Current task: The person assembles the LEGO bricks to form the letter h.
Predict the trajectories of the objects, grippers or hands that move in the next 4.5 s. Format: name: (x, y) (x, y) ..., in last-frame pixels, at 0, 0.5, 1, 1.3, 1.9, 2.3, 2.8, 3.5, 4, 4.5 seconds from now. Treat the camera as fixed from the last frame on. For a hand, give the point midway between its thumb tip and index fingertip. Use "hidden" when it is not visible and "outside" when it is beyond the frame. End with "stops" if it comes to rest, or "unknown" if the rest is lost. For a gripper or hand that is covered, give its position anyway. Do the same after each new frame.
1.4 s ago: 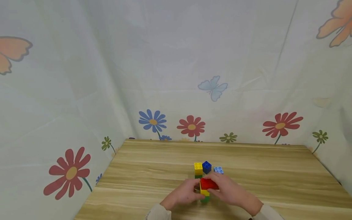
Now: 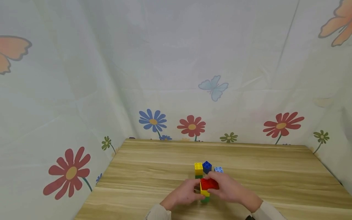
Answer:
right hand: (201, 184) (200, 185) (201, 184) (201, 184) (201, 185) (201, 186) (201, 185) (200, 184) (205, 170) (203, 165)

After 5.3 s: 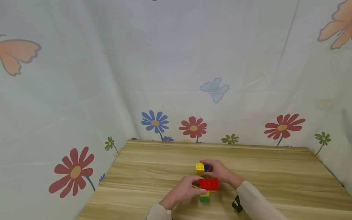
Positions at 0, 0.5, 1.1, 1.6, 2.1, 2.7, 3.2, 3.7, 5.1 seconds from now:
yellow and green brick stack: (200, 170) (203, 171) (207, 172) (212, 175) (217, 181) (220, 186) (219, 189) stops
left hand: (203, 184) (203, 184) (203, 185) (202, 185) (202, 184) (202, 183) (203, 182) (207, 182) (211, 180)
right hand: (197, 166) (198, 169) (203, 170) (208, 173) (211, 177) (213, 181) (213, 183) stops

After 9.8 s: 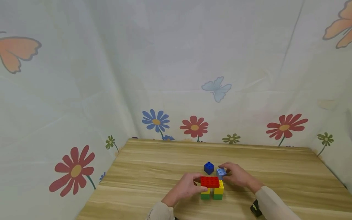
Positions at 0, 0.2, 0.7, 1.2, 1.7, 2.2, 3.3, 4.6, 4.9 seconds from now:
light blue square brick: (221, 173) (221, 173) (222, 173) (224, 171) (224, 169) (223, 169) (212, 177) stops
right hand: (216, 171) (215, 171) (216, 171) (217, 169) (217, 167) (215, 166) (204, 174) stops

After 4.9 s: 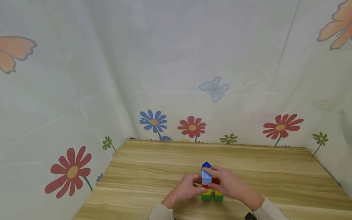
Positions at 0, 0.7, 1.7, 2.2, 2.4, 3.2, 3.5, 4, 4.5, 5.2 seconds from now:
long red brick: (212, 183) hidden (212, 182) (212, 183) (212, 183) (210, 183) (208, 182) (205, 182) stops
yellow and green brick stack: (219, 194) hidden (219, 194) (219, 195) (219, 194) (218, 191) (215, 190) (212, 190) stops
light blue square brick: (207, 177) (207, 177) (206, 177) (207, 177) (207, 178) (205, 177) (202, 176) (199, 177) stops
right hand: (201, 176) (201, 176) (201, 176) (201, 177) (201, 176) (207, 169) (211, 165) (209, 166) (206, 165) (202, 165)

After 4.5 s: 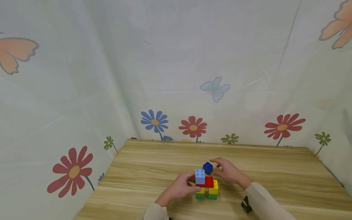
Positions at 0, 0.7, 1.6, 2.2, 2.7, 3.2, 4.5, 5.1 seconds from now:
dark blue square brick: (208, 167) (208, 168) (211, 170) (214, 168) (214, 166) (214, 163) (204, 166) (203, 167)
right hand: (207, 165) (203, 165) (206, 168) (208, 166) (208, 163) (208, 160) (198, 166) (198, 167)

